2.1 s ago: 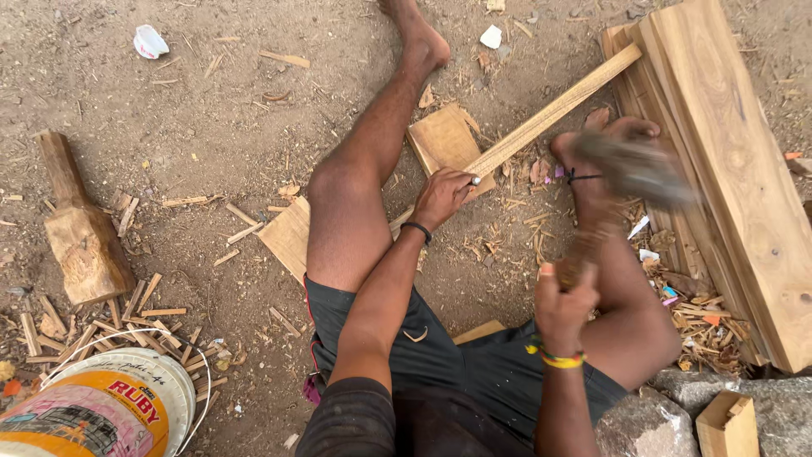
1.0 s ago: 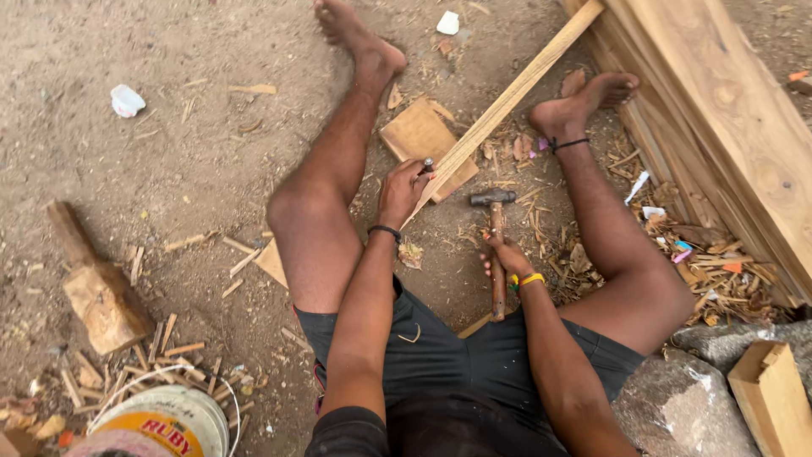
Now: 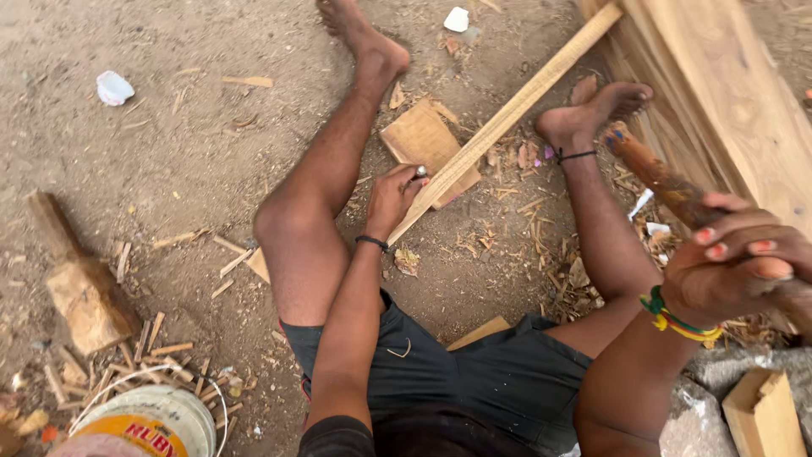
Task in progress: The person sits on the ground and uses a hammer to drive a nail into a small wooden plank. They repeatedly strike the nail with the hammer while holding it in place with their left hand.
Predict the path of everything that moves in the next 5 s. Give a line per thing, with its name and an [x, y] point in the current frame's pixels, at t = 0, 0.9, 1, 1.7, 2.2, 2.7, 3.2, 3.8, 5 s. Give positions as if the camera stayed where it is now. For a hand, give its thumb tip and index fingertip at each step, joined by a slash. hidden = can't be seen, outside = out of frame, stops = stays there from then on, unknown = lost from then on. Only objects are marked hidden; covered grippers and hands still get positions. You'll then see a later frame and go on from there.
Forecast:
hammer with wooden handle: [749, 260] [529, 200] [527, 199] [553, 227] [683, 271] [503, 219] [715, 270] [509, 213] [606, 210]
small metal chisel: [419, 174] [425, 171] [422, 156] [440, 167] [447, 169] [444, 168] [449, 173] [445, 168] [440, 171]
left hand: [426, 177]/[425, 168] [426, 170]/[426, 165] [426, 163]/[428, 157] [441, 172]/[441, 165] [445, 176]/[447, 166] [441, 174]/[444, 162] [448, 178]/[450, 168] [445, 176]/[451, 165] [441, 178]/[443, 166]
right hand: [770, 259]/[754, 245] [519, 204]/[518, 215] [514, 209]/[515, 221] [521, 258]/[529, 252] [570, 269]/[595, 259] [497, 255]/[510, 248] [602, 267]/[617, 261] [498, 253]/[509, 255] [544, 250]/[558, 245]

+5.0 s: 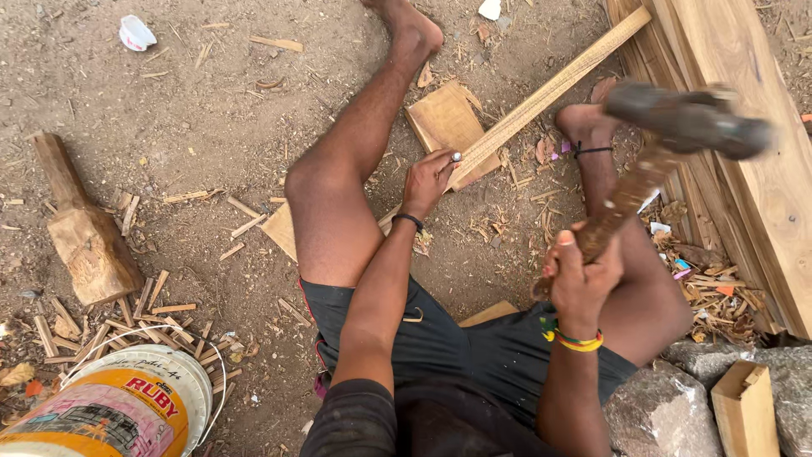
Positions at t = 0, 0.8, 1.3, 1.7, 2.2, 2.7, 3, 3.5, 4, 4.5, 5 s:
hammer with wooden handle: [628, 197] [521, 210] [716, 236] [523, 219] [730, 276] [516, 226] [515, 237] [513, 239] [511, 242] [510, 239] [497, 234]
small metal chisel: [454, 159] [450, 155] [462, 166] [462, 164] [466, 169] [460, 166] [451, 158] [456, 159] [452, 163] [447, 163] [442, 148]
right hand: [565, 233]/[578, 229] [506, 245]/[517, 247] [614, 241]/[628, 232] [511, 250]/[522, 256] [621, 262]/[639, 246] [509, 253]/[521, 252] [507, 254]/[514, 261] [505, 246]/[511, 257] [503, 245]/[509, 255] [502, 245]/[514, 248] [490, 231]/[493, 231]

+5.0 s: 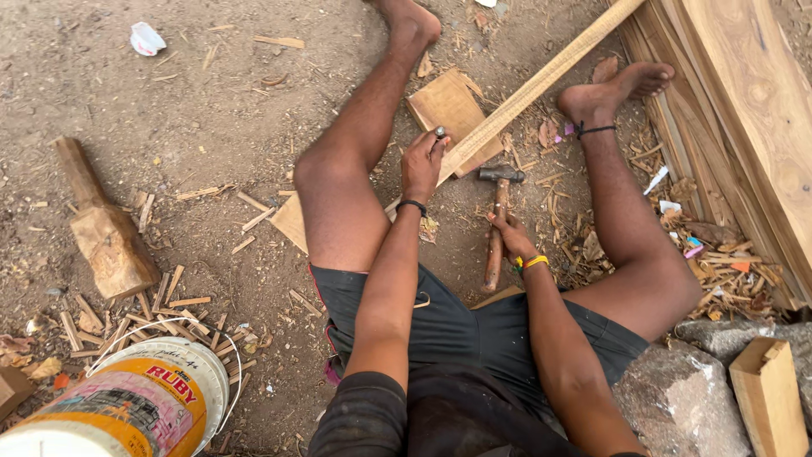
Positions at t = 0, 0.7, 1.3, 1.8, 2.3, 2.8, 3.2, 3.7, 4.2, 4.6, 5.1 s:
hammer with wooden handle: [497, 222] [560, 187] [645, 178] [507, 178] [630, 180] [505, 184] [555, 181] [576, 179] [540, 179] [633, 185] [523, 205]
small metal chisel: [438, 135] [453, 141] [459, 146] [462, 152] [462, 151] [460, 149] [459, 154] [464, 154] [464, 150] [468, 154] [439, 149]
left hand: [447, 142]/[447, 135] [456, 146]/[455, 139] [458, 152]/[459, 143] [460, 160]/[463, 150] [460, 154]/[464, 148] [460, 159]/[465, 150] [460, 159]/[463, 152] [459, 161]/[467, 155] [461, 156]/[467, 153] [465, 160]/[470, 153] [448, 151]/[454, 142]
right hand: [490, 219]/[493, 219] [542, 192]/[549, 188] [587, 180]/[610, 168] [501, 190]/[512, 186] [571, 185]/[591, 177] [500, 201]/[514, 191] [527, 193]/[535, 193] [540, 189]/[554, 184] [518, 195]/[527, 198] [575, 190]/[591, 189] [514, 213]/[526, 216]

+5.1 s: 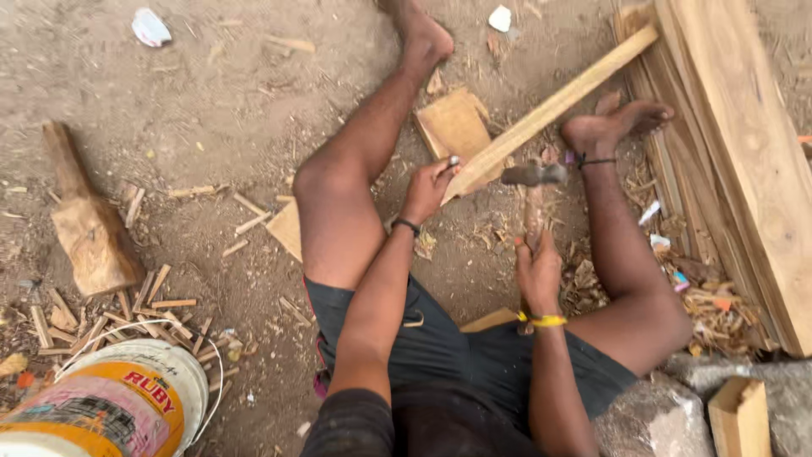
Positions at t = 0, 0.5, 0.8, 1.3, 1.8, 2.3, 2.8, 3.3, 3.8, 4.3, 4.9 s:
hammer with wooden handle: [533, 228] [638, 222] [522, 205] [579, 218] [549, 209] [574, 221] [562, 218] [532, 242] [556, 221] [729, 251] [600, 214]
small metal chisel: [452, 164] [464, 165] [467, 166] [471, 165] [470, 165] [475, 170] [474, 167] [463, 164] [459, 159] [463, 164] [464, 165]
left hand: [460, 166]/[467, 158] [463, 172]/[467, 164] [462, 174]/[469, 166] [469, 171]/[474, 163] [465, 174]/[471, 167] [473, 178]/[477, 172] [471, 176]/[476, 167] [465, 169]/[469, 155] [457, 167]/[462, 155] [458, 170]/[464, 158] [458, 171]/[465, 161]
right hand: [523, 236]/[535, 240] [583, 225]/[597, 221] [511, 219]/[527, 213] [547, 228]/[556, 223] [525, 217]/[543, 216] [542, 227]/[553, 224] [532, 218]/[553, 213] [515, 248]/[520, 246] [528, 232]/[533, 232] [634, 237]/[648, 236] [548, 217]/[557, 214]

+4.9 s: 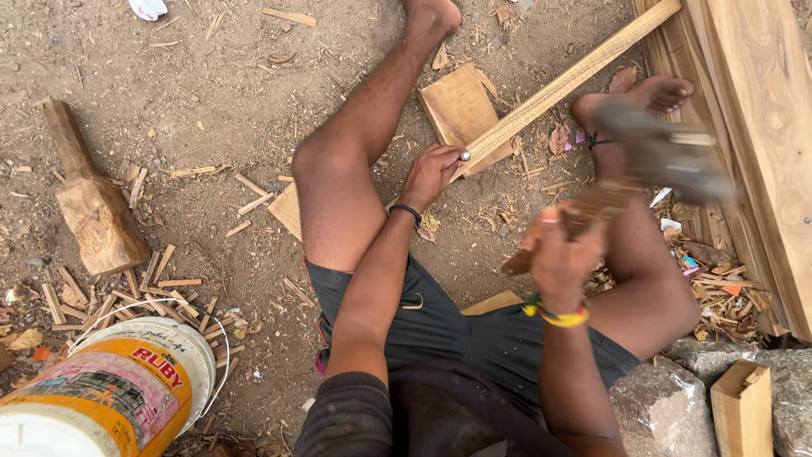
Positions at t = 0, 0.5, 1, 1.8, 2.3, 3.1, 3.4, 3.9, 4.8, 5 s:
hammer with wooden handle: [599, 206] [554, 191] [561, 200] [738, 260] [510, 221] [493, 170] stops
small metal chisel: [463, 157] [462, 152] [465, 157] [466, 153] [469, 157] [527, 217] [543, 238] [609, 293] [622, 251] [670, 191]
long narrow wooden plank: [511, 126] [511, 126] [511, 126] [511, 126] [511, 126] [511, 126] [511, 126] [541, 104] [554, 112] [634, 84]
left hand: [457, 164]/[464, 153] [460, 161]/[464, 152] [461, 162]/[466, 155] [463, 161]/[466, 154] [462, 162]/[472, 154] [525, 223]/[530, 211] [536, 275]/[555, 233] [379, 232]/[349, 199] [599, 149]/[610, 134] outside
right hand: [546, 209]/[555, 206] [519, 211]/[525, 204] [520, 206]/[535, 203] [633, 244]/[644, 229] [499, 229]/[505, 222] [524, 214]/[517, 203] [537, 225]/[522, 217] [608, 282]/[580, 292] [606, 227]/[638, 193] [603, 164]/[720, 118]

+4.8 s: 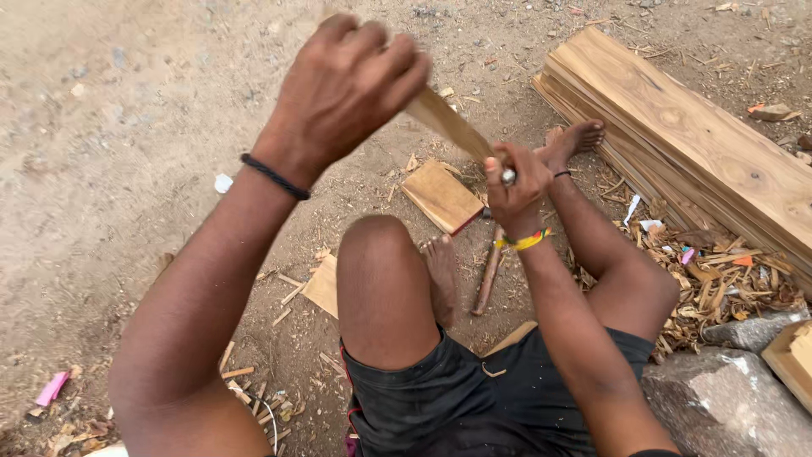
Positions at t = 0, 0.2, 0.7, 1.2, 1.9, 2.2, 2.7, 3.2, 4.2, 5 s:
small metal chisel: [507, 175] [511, 126] [623, 135] hidden hidden hidden hidden [478, 197] [479, 197] [456, 204]
long narrow wooden plank: [450, 124] [483, 93] [687, 81] [652, 173] [398, 221] [387, 226] [360, 242] [348, 255] [358, 238] [364, 248]
left hand: [406, 66]/[403, 55] [457, 28]/[482, 12] [473, 66]/outside [509, 151]/[512, 124] [360, 236]/[344, 231] [357, 250]/[331, 219] [339, 268]/[331, 239] [340, 273]/[332, 256] [318, 290]/[315, 283] [299, 314]/[298, 313]
right hand: [485, 157]/[500, 138] [467, 122]/[512, 80] [600, 118]/[620, 111] [660, 176]/[655, 178] [474, 109]/[486, 127] [492, 95]/[524, 102] [525, 103]/[534, 118] [463, 192]/[460, 200] [466, 192]/[464, 201] [447, 202]/[445, 205]

